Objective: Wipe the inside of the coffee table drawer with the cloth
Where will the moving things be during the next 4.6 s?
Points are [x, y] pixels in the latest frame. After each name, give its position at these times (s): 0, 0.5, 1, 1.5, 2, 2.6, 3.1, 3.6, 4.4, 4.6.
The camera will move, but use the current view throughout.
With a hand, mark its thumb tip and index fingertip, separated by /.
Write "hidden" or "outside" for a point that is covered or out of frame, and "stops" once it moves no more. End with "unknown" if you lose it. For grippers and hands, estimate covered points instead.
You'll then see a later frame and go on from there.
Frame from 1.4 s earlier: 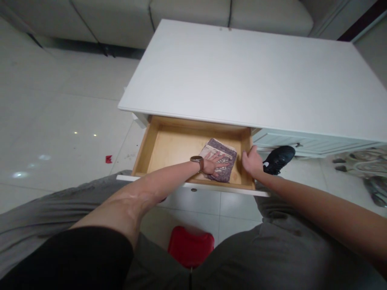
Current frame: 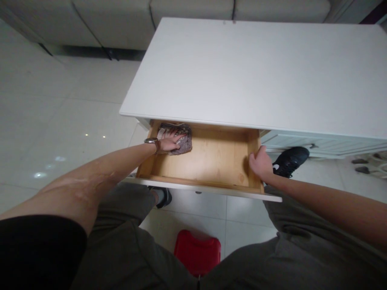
purple and beige cloth: [176, 139] [177, 140] [202, 142] [234, 146] [233, 163] [181, 155] [172, 154] [172, 152] [178, 147] [189, 146]
left hand: [179, 148]/[184, 134] [182, 149]/[187, 135] [207, 152]/[212, 138] [242, 157]/[248, 142] [236, 182]/[245, 168] [179, 171]/[191, 153] [170, 173]/[182, 153] [171, 173]/[183, 151] [181, 160]/[188, 148] [196, 153]/[199, 144]

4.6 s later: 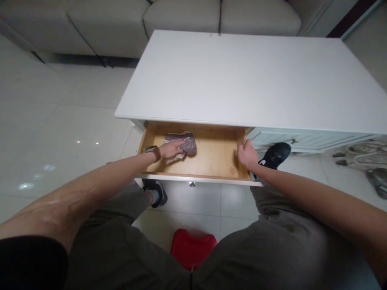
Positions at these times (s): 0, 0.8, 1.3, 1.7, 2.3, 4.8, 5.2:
purple and beige cloth: [181, 145] [231, 171] [232, 171] [226, 171] [165, 164] [173, 149] [132, 165]
left hand: [188, 150]/[191, 143] [243, 174]/[242, 171] [241, 175]/[242, 171] [229, 177]/[232, 170] [158, 169]/[172, 163] [185, 188]/[189, 182] [182, 191]/[189, 183]
right hand: [241, 144]/[243, 145] [239, 144]/[242, 144] [239, 144]/[242, 144] [240, 145]/[243, 144] [239, 145]/[243, 144] [177, 153]/[172, 144] [146, 173]/[129, 170]

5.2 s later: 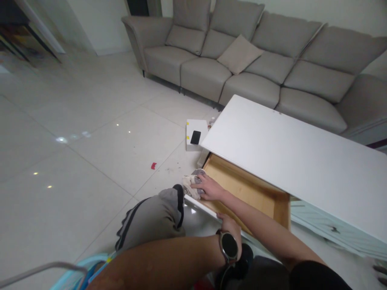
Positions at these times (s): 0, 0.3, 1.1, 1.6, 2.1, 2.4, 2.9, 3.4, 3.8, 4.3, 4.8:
purple and beige cloth: [194, 184] [208, 162] [261, 183] [239, 176] [233, 181] [264, 196] [219, 174] [214, 186] [246, 209] [264, 201] [265, 197]
right hand: [202, 195]/[191, 186] [212, 170]/[206, 160] [262, 188]/[266, 184] [237, 180]/[241, 171] [233, 191]/[229, 181] [258, 206]/[259, 195] [211, 184]/[212, 173] [207, 197]/[205, 187] [242, 222]/[237, 210] [263, 212]/[256, 198] [268, 208]/[263, 194]

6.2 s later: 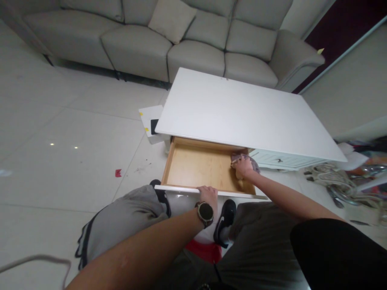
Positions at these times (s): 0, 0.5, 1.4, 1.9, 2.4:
purple and beige cloth: [244, 163] [243, 161] [233, 171] [227, 178] [183, 171]
right hand: [236, 171]/[236, 169] [247, 164]/[241, 158] unknown

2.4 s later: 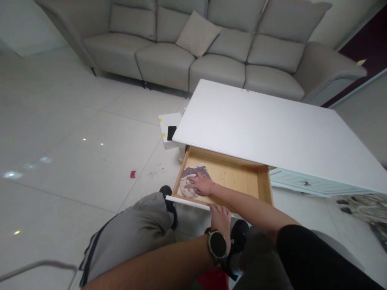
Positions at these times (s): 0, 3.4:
purple and beige cloth: [195, 181] [232, 206]
left hand: [224, 216]/[226, 210] [240, 235]/[252, 231]
right hand: [196, 192]/[186, 187] [229, 206]/[222, 207]

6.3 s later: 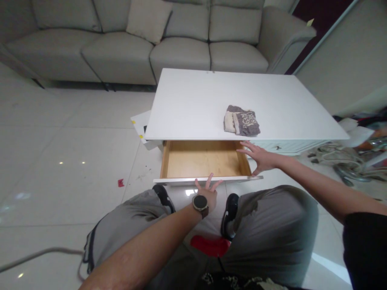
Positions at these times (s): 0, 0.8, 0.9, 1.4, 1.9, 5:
wooden drawer with white front: [206, 160] [204, 155] [203, 152] [202, 148] stops
left hand: [212, 195]/[219, 199] [218, 209]/[223, 201] [214, 211]/[219, 202] [208, 206]/[211, 202] [207, 206]/[211, 203] unknown
right hand: [251, 173]/[238, 149] [245, 162]/[241, 141] [244, 156]/[243, 137] [241, 146]/[241, 137] [240, 140]/[241, 132] unknown

